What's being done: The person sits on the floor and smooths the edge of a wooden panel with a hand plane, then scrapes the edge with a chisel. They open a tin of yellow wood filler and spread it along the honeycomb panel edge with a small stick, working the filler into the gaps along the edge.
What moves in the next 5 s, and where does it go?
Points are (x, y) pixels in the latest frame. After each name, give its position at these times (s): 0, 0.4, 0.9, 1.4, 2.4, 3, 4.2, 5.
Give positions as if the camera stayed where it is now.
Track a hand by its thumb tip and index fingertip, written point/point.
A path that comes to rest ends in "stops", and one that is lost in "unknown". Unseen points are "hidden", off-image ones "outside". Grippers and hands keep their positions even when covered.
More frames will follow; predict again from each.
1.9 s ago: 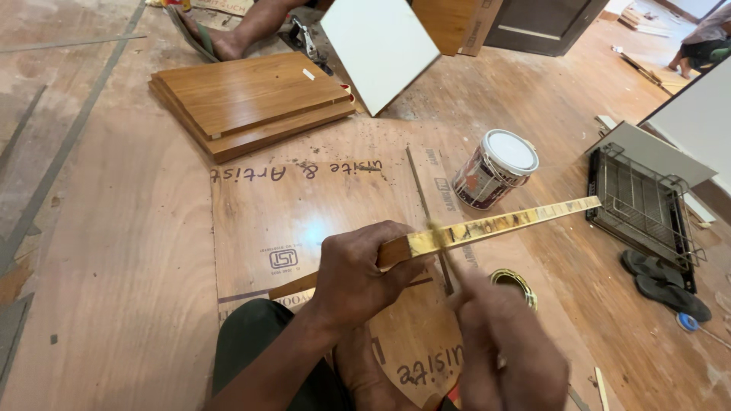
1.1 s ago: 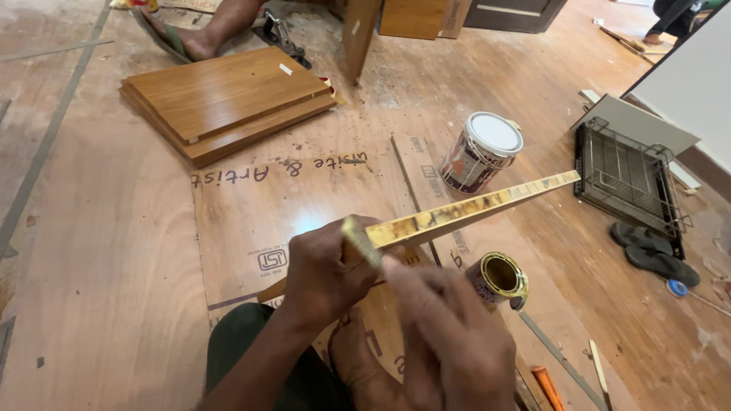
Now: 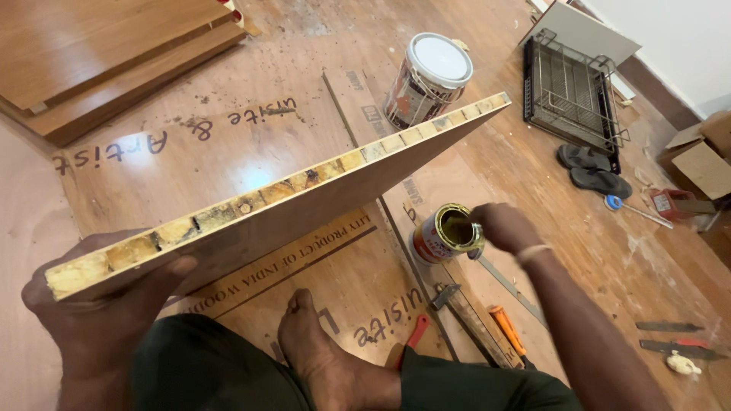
wooden panel with honeycomb edge: (299, 215) (299, 211) (299, 201) (305, 196) (304, 199) stops
small flat spreading stick: (466, 220) (464, 241) (467, 240) (406, 153) (411, 143) (476, 116) (505, 100) (487, 117)
left hand: (187, 251)/(148, 240) (190, 246)/(160, 234) (208, 250)/(187, 229) (217, 246)/(197, 225) (216, 244)/(194, 225) (209, 248)/(188, 228) (210, 249)/(191, 230) (206, 251)/(180, 232)
right hand: (478, 229)/(468, 225) (484, 247)/(473, 243) (489, 256)/(477, 252) (444, 187)/(430, 155) (448, 179)/(427, 151) (490, 145)/(484, 121) (508, 118)/(500, 103) (490, 153)/(491, 133)

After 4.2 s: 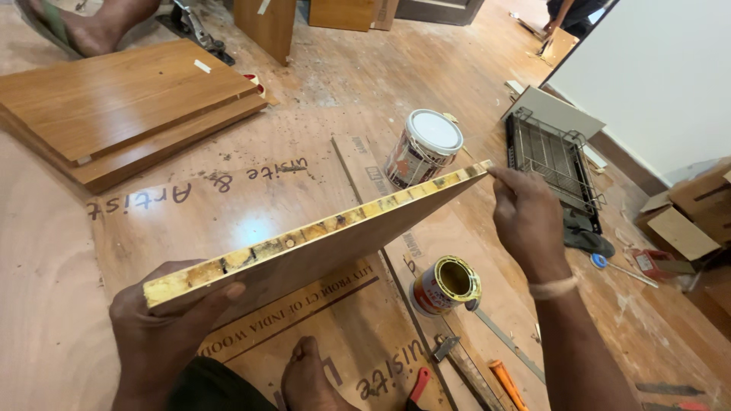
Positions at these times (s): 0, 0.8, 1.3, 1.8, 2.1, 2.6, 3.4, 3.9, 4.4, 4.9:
wooden panel with honeycomb edge: (322, 249) (317, 251) (318, 250) (317, 249) (316, 246) (314, 248) (314, 249) (306, 264) (297, 261) (310, 258)
small flat spreading stick: (491, 169) (477, 182) (484, 179) (490, 161) (463, 186) (507, 170) (503, 190) (450, 284) (456, 278) (487, 325)
left hand: (233, 288)/(219, 270) (228, 291)/(206, 273) (230, 291)/(209, 272) (230, 292)/(209, 274) (224, 294)/(199, 275) (220, 291)/(196, 273) (218, 293)/(194, 274) (192, 317)/(165, 301) (170, 322)/(156, 305) (190, 315)/(170, 301)
right hand: (494, 184)/(487, 171) (481, 212)/(480, 195) (497, 200)/(492, 188) (504, 173)/(497, 164) (484, 216)/(480, 195) (516, 197)/(515, 182) (522, 214)/(520, 202) (456, 294)/(457, 291) (470, 284)/(465, 281) (504, 327)/(495, 331)

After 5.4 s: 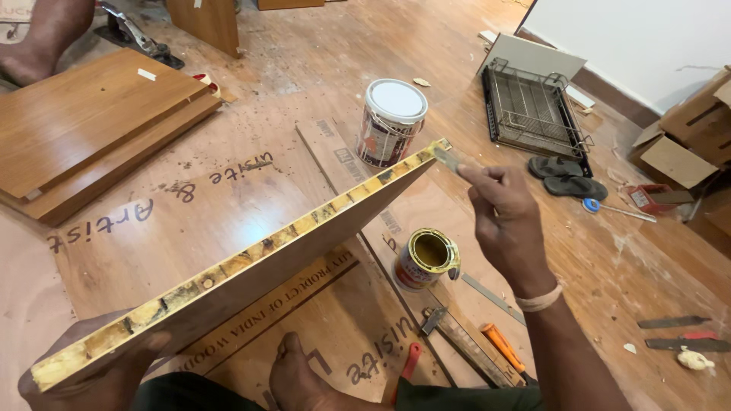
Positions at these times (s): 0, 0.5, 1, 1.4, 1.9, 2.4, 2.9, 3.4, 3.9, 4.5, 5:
small flat spreading stick: (451, 161) (473, 152) (476, 141) (472, 129) (431, 173) (400, 162) (377, 194) (414, 178) (331, 216) (277, 257) (164, 323)
left hand: (158, 333)/(137, 321) (159, 330)/(137, 322) (158, 329)/(136, 321) (161, 331)/(139, 320) (174, 328)/(152, 310) (181, 321)/(158, 304) (184, 317)/(164, 302) (183, 315)/(163, 297) (191, 313)/(168, 295) (193, 311)/(173, 293) (199, 303)/(181, 289)
right hand: (472, 189)/(464, 167) (482, 182)/(476, 160) (486, 171)/(481, 148) (483, 160)/(479, 141) (449, 197)/(439, 180) (425, 194)/(412, 168) (388, 236)/(380, 206) (427, 209)/(423, 184) (363, 266)/(342, 232) (323, 309)/(300, 272) (236, 371)/(199, 332)

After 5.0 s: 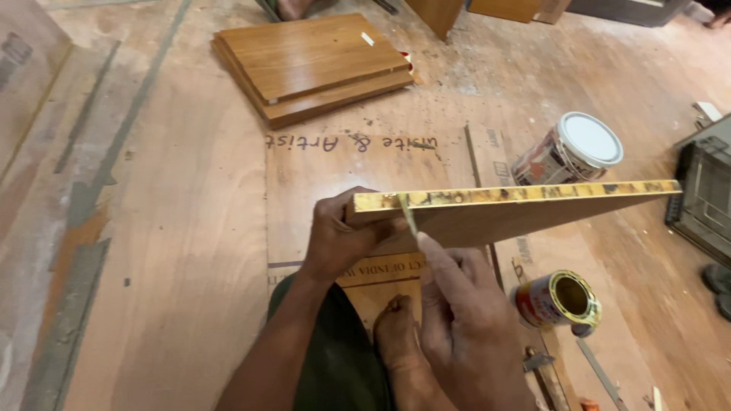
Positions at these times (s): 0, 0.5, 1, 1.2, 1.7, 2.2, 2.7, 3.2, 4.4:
wooden panel with honeycomb edge: (480, 217) (491, 213) (482, 217) (484, 218) (487, 220) (450, 221) (451, 221) (483, 214) (474, 224)
small flat spreading stick: (410, 219) (385, 197) (400, 217) (371, 232) (365, 232) (408, 196) (447, 192) (370, 211) (475, 256)
right hand: (440, 280)/(434, 237) (403, 265)/(395, 219) (406, 293)/(402, 243) (396, 298)/(387, 243) (397, 298)/(386, 246) (428, 246)/(413, 212) (457, 240)/(442, 197) (392, 269)/(389, 224) (510, 285)/(490, 268)

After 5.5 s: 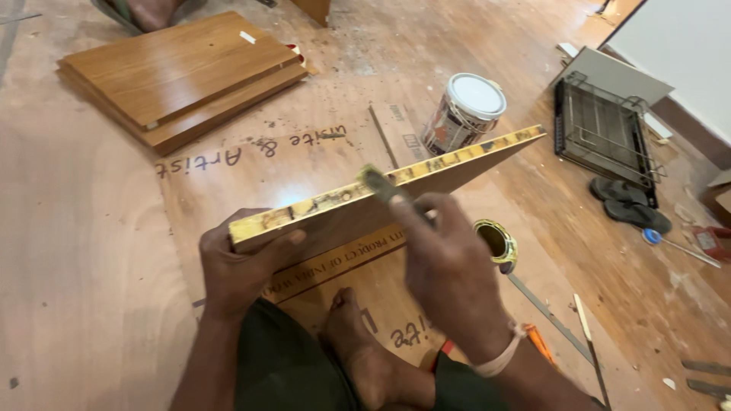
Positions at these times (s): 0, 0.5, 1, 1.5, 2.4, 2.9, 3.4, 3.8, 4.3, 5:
wooden panel with honeycomb edge: (365, 211) (372, 207) (375, 205) (388, 198) (360, 198) (331, 213) (357, 114) (331, 118) (343, 126) (374, 136)
small flat spreading stick: (383, 187) (554, 134) (448, 165) (320, 212) (529, 163) (460, 181) (479, 124) (513, 26) (506, 20) (504, 41)
left hand: (298, 235)/(285, 217) (288, 237)/(276, 223) (293, 230)/(280, 214) (290, 227)/(276, 207) (257, 218)/(237, 206) (224, 250)/(221, 264) (184, 193)/(180, 197) (174, 217)/(195, 177) (174, 211)/(200, 207) (434, 116)/(425, 66)
right hand: (411, 231)/(399, 197) (564, 164)/(559, 146) (449, 208)/(447, 169) (336, 228)/(342, 226) (524, 168)/(510, 170) (466, 178)/(450, 184) (517, 86)/(495, 93) (523, 43)/(503, 66) (516, 51)/(502, 68) (518, 43)/(507, 56)

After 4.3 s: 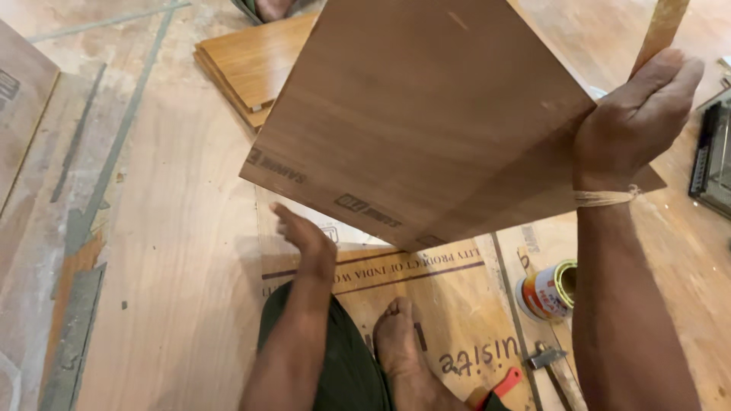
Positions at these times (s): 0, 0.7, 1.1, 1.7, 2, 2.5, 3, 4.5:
wooden panel with honeycomb edge: (434, 131) (465, 147) (461, 155) (477, 169) (475, 167) (473, 162) (446, 151) (385, 142)
small flat spreading stick: (662, 29) (653, 54) (684, 266) (594, 271) (562, 273) (576, 322) (578, 306) (574, 211)
left hand: (265, 190)/(287, 189) (540, 134)/(541, 77) (491, 129)/(488, 62) (488, 139)/(504, 70) (484, 138)/(495, 72) (478, 135)/(482, 73) (455, 136)/(459, 72) (380, 106)/(364, 57)
right hand: (668, 68)/(643, 86) (673, 57)/(652, 72) (688, 283)/(674, 280) (554, 289)/(551, 286) (584, 288)/(582, 285) (598, 334)/(592, 344) (585, 322)/(574, 309) (571, 228)/(543, 224)

